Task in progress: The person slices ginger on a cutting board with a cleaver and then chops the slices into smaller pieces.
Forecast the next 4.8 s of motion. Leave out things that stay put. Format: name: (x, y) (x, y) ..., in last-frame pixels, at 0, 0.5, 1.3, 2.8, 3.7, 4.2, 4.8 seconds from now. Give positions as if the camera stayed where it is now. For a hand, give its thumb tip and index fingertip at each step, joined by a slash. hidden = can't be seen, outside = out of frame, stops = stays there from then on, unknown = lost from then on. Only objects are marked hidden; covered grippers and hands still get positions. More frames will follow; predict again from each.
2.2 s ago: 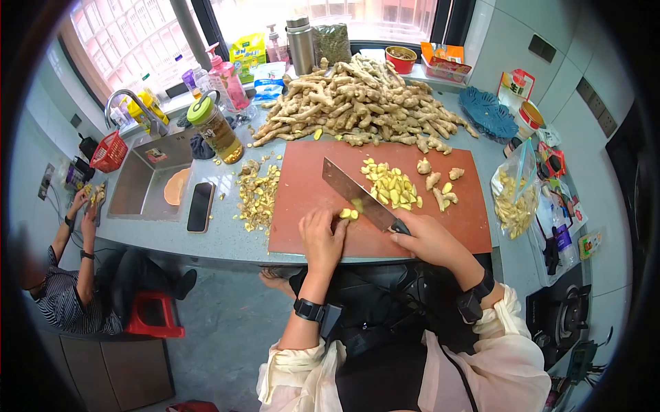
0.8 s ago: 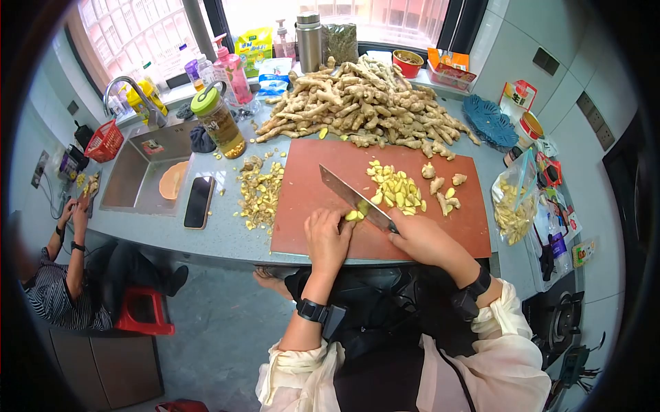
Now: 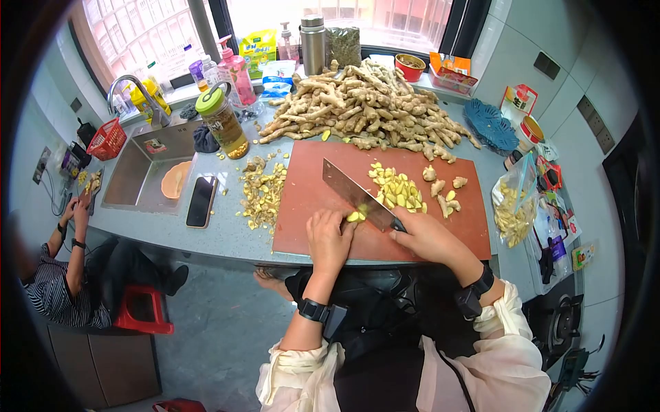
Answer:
steel cleaver with black handle: (363, 199) (358, 198) (361, 198) (362, 198) (348, 190) (367, 194) (366, 198)
right hand: (393, 235)/(397, 219) (384, 232)/(390, 218) (391, 235)/(393, 215) (390, 234)/(389, 215) (372, 228)/(377, 213) (389, 231)/(389, 220) (392, 234)/(392, 221)

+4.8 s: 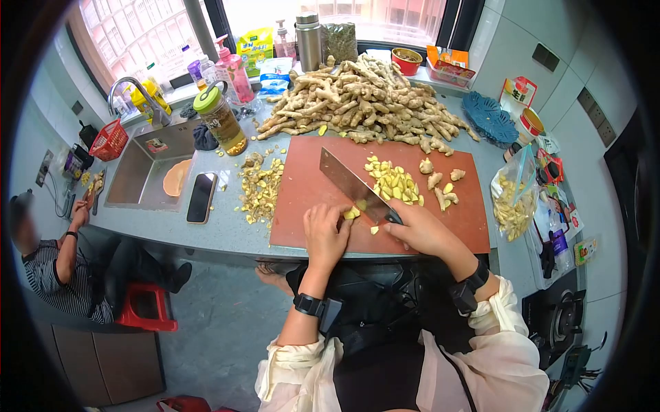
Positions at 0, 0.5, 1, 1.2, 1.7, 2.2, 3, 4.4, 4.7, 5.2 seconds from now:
steel cleaver with black handle: (360, 191) (357, 193) (350, 190) (355, 189) (358, 190) (346, 188) (359, 189) (347, 187) (343, 187) (338, 181)
right hand: (387, 226)/(387, 213) (386, 229)/(389, 218) (375, 224)/(381, 212) (380, 225)/(382, 215) (385, 231)/(383, 215) (375, 225)/(382, 215) (386, 224)/(383, 209) (376, 221)/(377, 206) (373, 223)/(380, 211) (363, 215)/(365, 197)

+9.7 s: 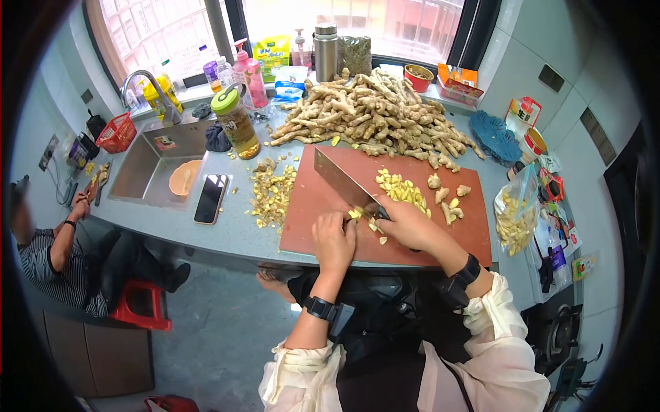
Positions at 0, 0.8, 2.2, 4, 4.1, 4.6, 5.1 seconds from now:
steel cleaver with black handle: (350, 187) (351, 195) (348, 194) (345, 194) (344, 194) (338, 189) (336, 191)
right hand: (377, 223)/(377, 207) (380, 229)/(376, 211) (377, 229)/(378, 212) (374, 226)/(374, 210) (376, 228)/(375, 211) (366, 223)/(371, 212) (362, 225)/(368, 215)

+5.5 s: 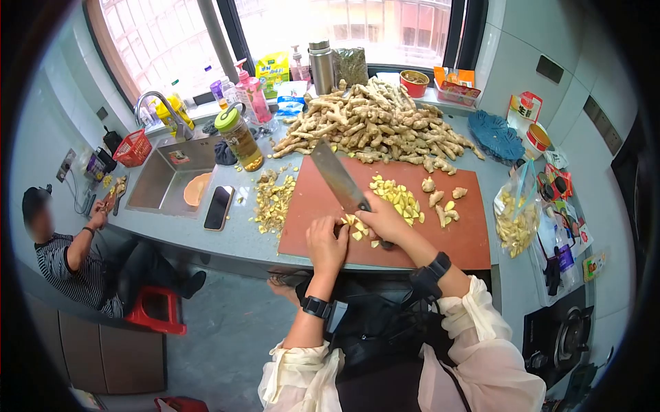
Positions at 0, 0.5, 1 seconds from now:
steel cleaver with black handle: (341, 181) (424, 184) (439, 192)
peeled ginger piece: (345, 220) (361, 212) (361, 232)
left hand: (345, 227)/(339, 225) (359, 217)/(356, 215) (353, 232)/(351, 224)
right hand: (357, 214)/(360, 207) (427, 223)/(425, 209) (440, 229)/(438, 215)

